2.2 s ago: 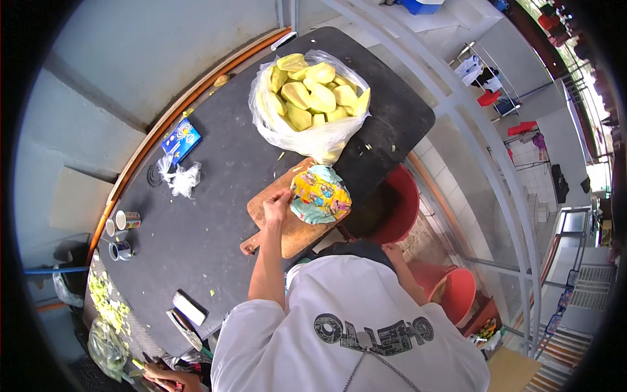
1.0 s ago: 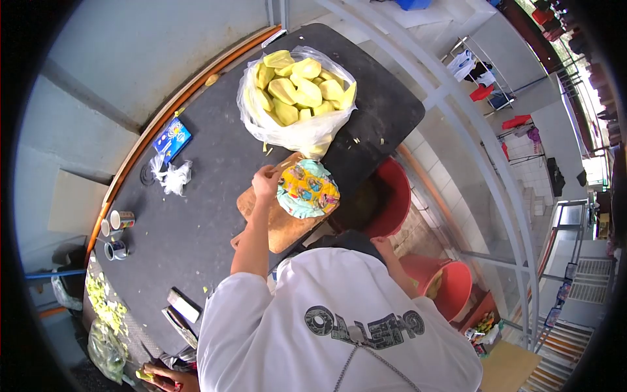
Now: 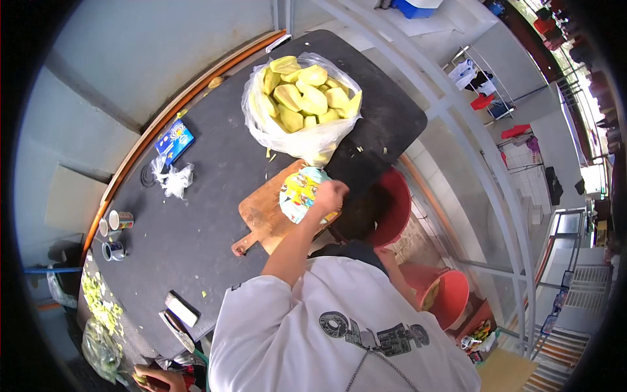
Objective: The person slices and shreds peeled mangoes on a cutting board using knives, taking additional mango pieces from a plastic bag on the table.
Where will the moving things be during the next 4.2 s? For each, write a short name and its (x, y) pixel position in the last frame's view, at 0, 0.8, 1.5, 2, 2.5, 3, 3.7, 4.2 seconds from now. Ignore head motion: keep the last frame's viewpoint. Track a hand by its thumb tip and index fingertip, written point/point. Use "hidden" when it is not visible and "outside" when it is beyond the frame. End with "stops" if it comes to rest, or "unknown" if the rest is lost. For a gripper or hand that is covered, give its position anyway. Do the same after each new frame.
left hand: (344, 189)/(345, 189) (303, 163)/(298, 162) (302, 166)/(280, 165) (275, 176)/(276, 184) (335, 198)/(334, 195) (317, 198)/(314, 205) stops

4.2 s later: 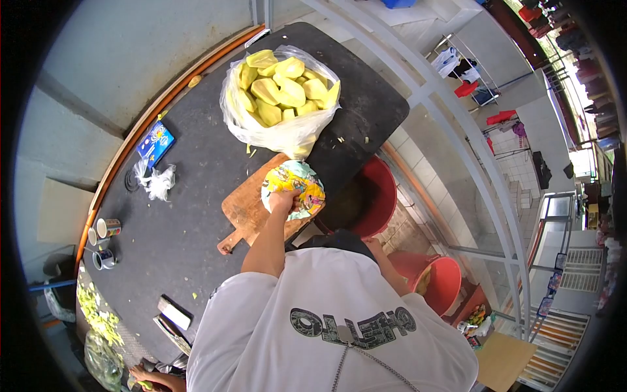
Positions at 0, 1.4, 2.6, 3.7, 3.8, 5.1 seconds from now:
large knife with reddish-brown handle: hidden (138, 303) (128, 281) (139, 253) (147, 243) (349, 194)
left hand: (301, 191)/(296, 195) (256, 208)/(261, 211) (125, 278)/(120, 287) (170, 223)/(158, 228) (187, 218)/(172, 221) (309, 221)/(316, 223)
right hand: (359, 241)/(358, 241) (358, 248)/(355, 244) (358, 250)/(357, 250) (344, 241)/(344, 240) (345, 240)/(345, 239) (315, 226)/(313, 216)

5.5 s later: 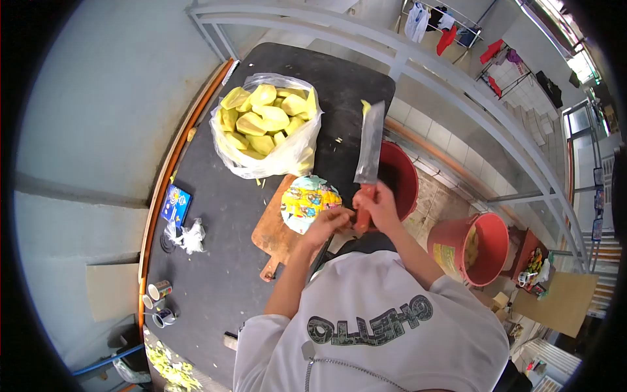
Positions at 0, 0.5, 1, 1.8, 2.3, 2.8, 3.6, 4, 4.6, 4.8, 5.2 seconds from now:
large knife with reddish-brown handle: (367, 165) (375, 147) (392, 186) (338, 202) (328, 215) (328, 209) (317, 210) stops
peeled mango piece: hidden (295, 103) (292, 96) (304, 196) (302, 206) (310, 210) stops
left hand: (347, 216)/(352, 216) (269, 129)/(264, 125) (289, 112)/(295, 96) (296, 195)/(307, 189) (315, 205)/(305, 207) (315, 211)/(305, 205) stops
right hand: (357, 197)/(360, 189) (374, 167)/(380, 164) (395, 212)/(399, 211) (350, 217)/(349, 204) (339, 226)/(339, 218) (338, 220)/(339, 213) (339, 225)/(340, 220) (345, 224)/(346, 222) (343, 221)/(343, 218) (345, 226)/(346, 224) (334, 224)/(337, 220)

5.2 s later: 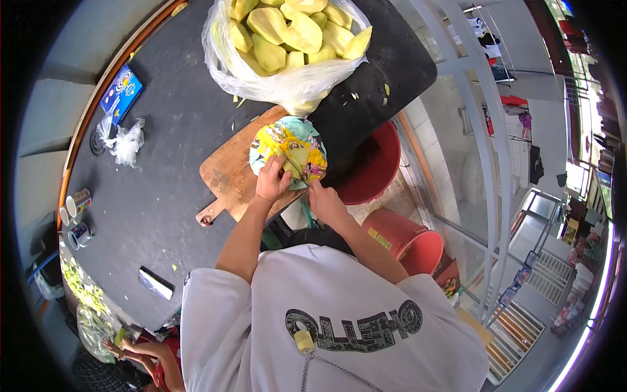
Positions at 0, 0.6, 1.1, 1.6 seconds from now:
right hand: (310, 192)/(314, 188) (319, 205)/(324, 202) (306, 191)/(309, 186) (314, 205)/(319, 201)

